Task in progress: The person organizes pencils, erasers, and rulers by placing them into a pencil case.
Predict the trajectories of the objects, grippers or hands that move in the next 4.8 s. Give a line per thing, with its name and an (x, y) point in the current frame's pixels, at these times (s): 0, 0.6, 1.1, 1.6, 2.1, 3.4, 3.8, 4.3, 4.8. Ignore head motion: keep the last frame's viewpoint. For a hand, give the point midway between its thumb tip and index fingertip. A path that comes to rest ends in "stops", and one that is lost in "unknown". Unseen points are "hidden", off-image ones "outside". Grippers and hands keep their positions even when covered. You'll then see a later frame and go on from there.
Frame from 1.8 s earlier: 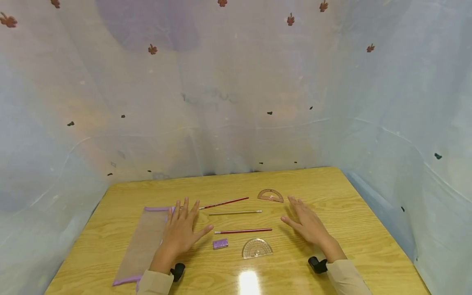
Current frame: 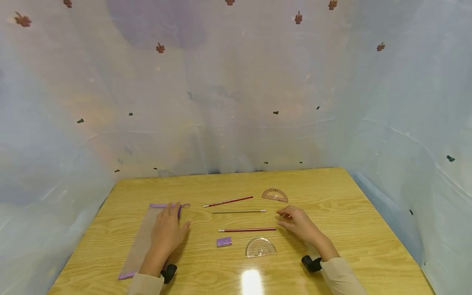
left hand: (180, 213) (171, 219) (168, 225) (168, 229) (167, 231) stops
right hand: (275, 219) (272, 221) (271, 222) (267, 227) (265, 228) (264, 229) stops

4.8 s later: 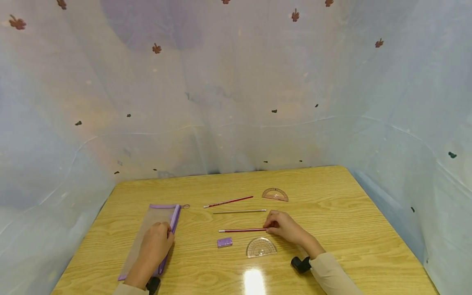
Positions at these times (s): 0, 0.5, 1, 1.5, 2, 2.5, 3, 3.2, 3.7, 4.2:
red pencil: (247, 230) (248, 231) (247, 232) (247, 231) (247, 230) (246, 229) (245, 227) (244, 227) (240, 226) (234, 224)
right hand: (262, 231) (262, 231) (262, 231) (262, 230) (261, 230) (260, 228) (260, 227) (258, 228) (254, 227) (248, 225)

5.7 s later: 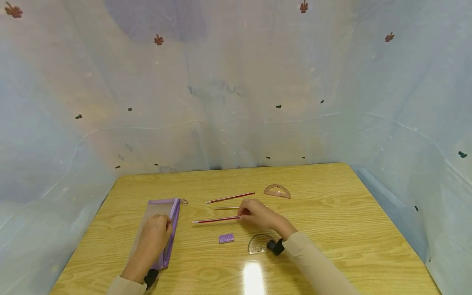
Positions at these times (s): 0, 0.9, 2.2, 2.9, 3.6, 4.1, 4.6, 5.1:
red pencil: (221, 219) (211, 220) (199, 217) (192, 217) (186, 218) (180, 218) (176, 216) (173, 215)
right hand: (235, 218) (224, 220) (212, 217) (204, 221) (196, 224) (189, 223) (185, 223) (181, 223)

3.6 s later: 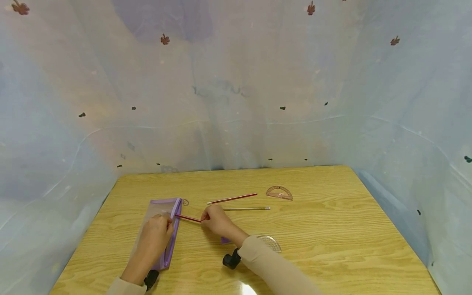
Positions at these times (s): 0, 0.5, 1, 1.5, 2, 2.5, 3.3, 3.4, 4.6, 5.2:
red pencil: (188, 218) (183, 218) (179, 216) (175, 215) (174, 214) (173, 215) (171, 215) (171, 216) (166, 219) (165, 220)
right hand: (198, 224) (191, 224) (188, 223) (183, 223) (181, 222) (179, 224) (176, 225) (174, 226) (169, 229) (167, 231)

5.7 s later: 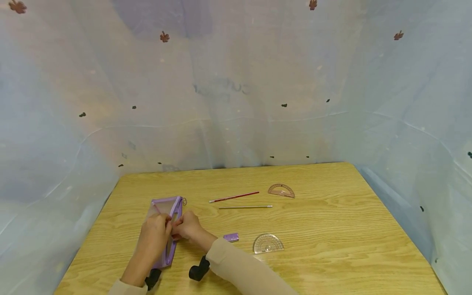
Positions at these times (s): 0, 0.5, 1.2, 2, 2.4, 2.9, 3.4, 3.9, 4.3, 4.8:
right hand: (167, 233) (165, 235) (165, 233) (174, 224) (181, 219) (190, 212) (200, 207) (209, 203) (218, 201) (231, 200)

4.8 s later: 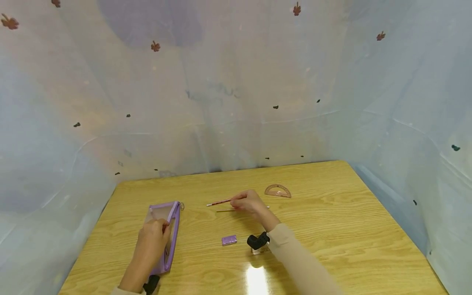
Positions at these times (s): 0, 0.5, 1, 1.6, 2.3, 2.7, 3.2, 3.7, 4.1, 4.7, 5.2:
right hand: (227, 202) (237, 201) (248, 201) (260, 202) (262, 206) (260, 206) stops

